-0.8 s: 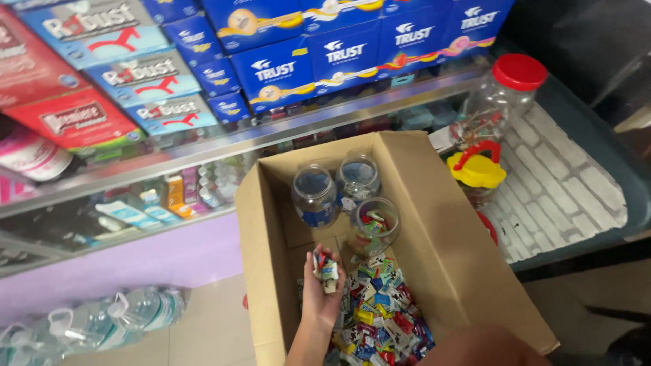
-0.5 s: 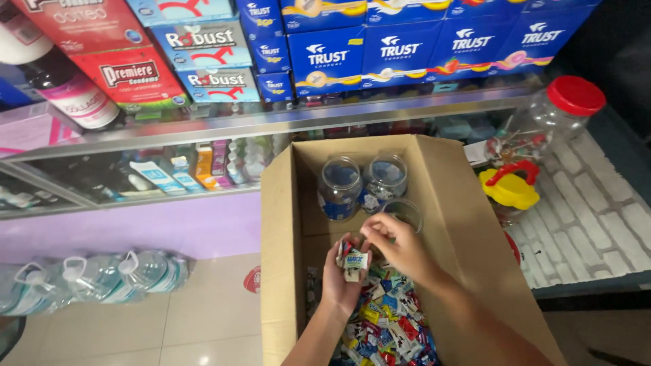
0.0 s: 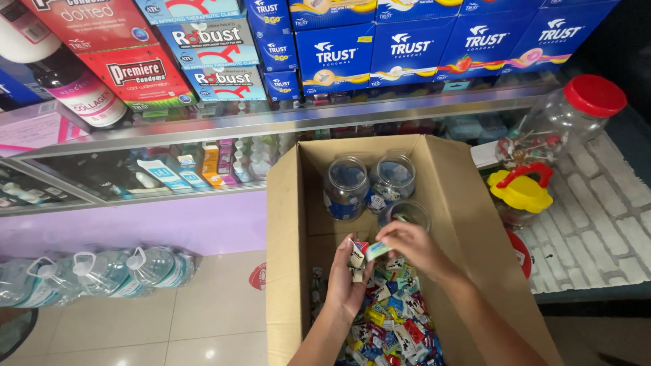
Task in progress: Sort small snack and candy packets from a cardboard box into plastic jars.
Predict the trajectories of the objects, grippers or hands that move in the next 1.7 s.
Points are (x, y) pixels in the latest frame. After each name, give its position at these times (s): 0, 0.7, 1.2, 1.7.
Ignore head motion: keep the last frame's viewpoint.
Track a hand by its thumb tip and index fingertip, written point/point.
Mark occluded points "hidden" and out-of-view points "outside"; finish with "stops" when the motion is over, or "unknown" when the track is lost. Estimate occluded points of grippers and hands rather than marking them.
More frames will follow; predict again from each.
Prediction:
red candy packet: (361, 247) (369, 244) (395, 217) hidden
right hand: (385, 241)/(379, 238) (373, 248)/(375, 252) (398, 218)/(399, 222) (368, 252)/(369, 246)

